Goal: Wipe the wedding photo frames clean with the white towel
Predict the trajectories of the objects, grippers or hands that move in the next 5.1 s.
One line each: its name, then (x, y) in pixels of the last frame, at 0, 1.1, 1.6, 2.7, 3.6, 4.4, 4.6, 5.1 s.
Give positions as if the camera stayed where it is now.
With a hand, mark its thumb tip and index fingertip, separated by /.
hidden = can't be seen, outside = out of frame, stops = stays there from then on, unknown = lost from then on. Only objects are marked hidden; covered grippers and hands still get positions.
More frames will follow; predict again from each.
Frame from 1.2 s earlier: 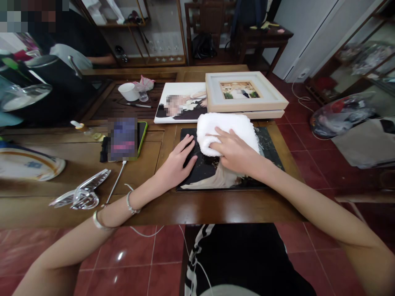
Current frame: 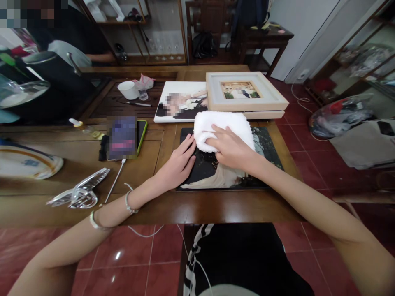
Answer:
white fluffy towel: (223, 132) (244, 143) (220, 152) (288, 160) (268, 147) (256, 145) (251, 132) (257, 163)
left hand: (196, 157)/(202, 140) (196, 156)/(201, 141) (191, 151)/(199, 133) (199, 159)/(205, 149) stops
right hand: (222, 150)/(202, 144) (244, 164)/(225, 158) (213, 174)/(201, 178) (298, 188)/(297, 197) (272, 170)/(258, 172) (263, 167)/(247, 168) (254, 151)/(239, 151) (265, 189)/(248, 194)

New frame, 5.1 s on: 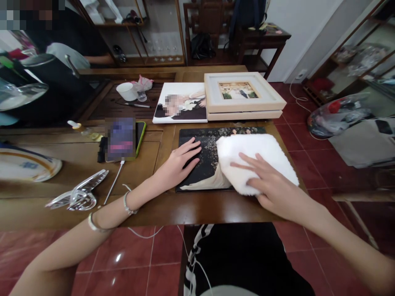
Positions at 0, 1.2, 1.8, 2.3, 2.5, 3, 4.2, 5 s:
white fluffy towel: (256, 163) (246, 152) (240, 149) (235, 136) (243, 157) (246, 180) (246, 194) (231, 131)
right hand: (263, 189)/(247, 194) (252, 175)/(235, 177) (245, 171)/(227, 173) (237, 155)/(219, 153) (246, 181)/(228, 183) (251, 209)/(231, 210) (248, 225)/(234, 231) (229, 149)/(211, 143)

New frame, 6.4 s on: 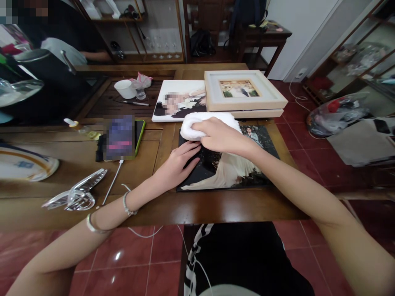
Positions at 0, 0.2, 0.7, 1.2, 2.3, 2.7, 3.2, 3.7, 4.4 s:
white fluffy towel: (210, 127) (197, 127) (225, 127) (213, 131) (242, 158) (228, 131) (244, 163) (247, 178) (242, 141)
left hand: (199, 158)/(206, 149) (199, 158)/(204, 154) (199, 159)/(205, 148) (185, 142)/(189, 129) (197, 157)/(202, 141) stops
right hand: (206, 138)/(197, 140) (195, 140)/(188, 145) (229, 142)/(218, 144) (207, 147)/(193, 146) (253, 183)/(235, 187) (227, 148)/(209, 142) (245, 189)/(226, 187) (250, 206)/(230, 207) (242, 160)/(224, 158)

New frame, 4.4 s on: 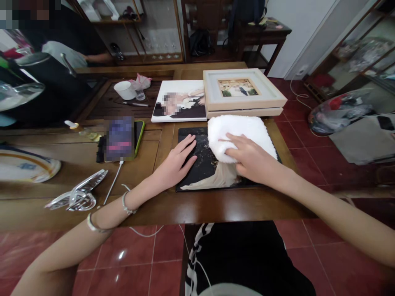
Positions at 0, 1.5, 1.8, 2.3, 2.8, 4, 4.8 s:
white fluffy towel: (241, 140) (249, 144) (260, 180) (249, 149) (249, 143) (248, 128) (270, 168)
right hand: (240, 159)/(223, 157) (251, 166)/(235, 166) (264, 210)/(252, 218) (254, 172)/(240, 175) (249, 164)/(236, 166) (250, 146)/(238, 146) (287, 203)/(274, 212)

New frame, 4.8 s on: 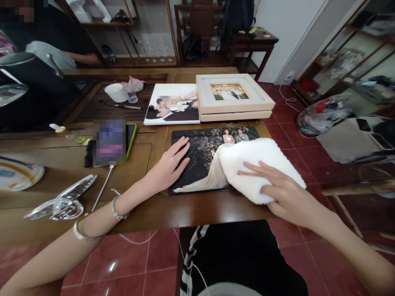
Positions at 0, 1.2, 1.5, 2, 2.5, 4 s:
white fluffy towel: (260, 169) (275, 189) (265, 163) (257, 131) (277, 179) (272, 152)
right hand: (276, 201)/(264, 211) (288, 225)/(281, 234) (277, 191)/(271, 198) (261, 148)/(252, 150) (286, 210)/(283, 221) (284, 175)/(288, 181)

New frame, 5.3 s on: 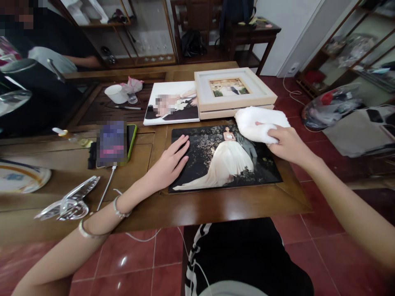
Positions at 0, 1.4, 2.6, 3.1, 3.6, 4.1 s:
white fluffy towel: (262, 124) (264, 129) (241, 137) (234, 190) (218, 131) (229, 178)
right hand: (272, 143)/(275, 144) (268, 149)/(264, 151) (239, 157)/(223, 156) (239, 224)/(224, 229) (216, 150)/(197, 146) (233, 208)/(216, 212)

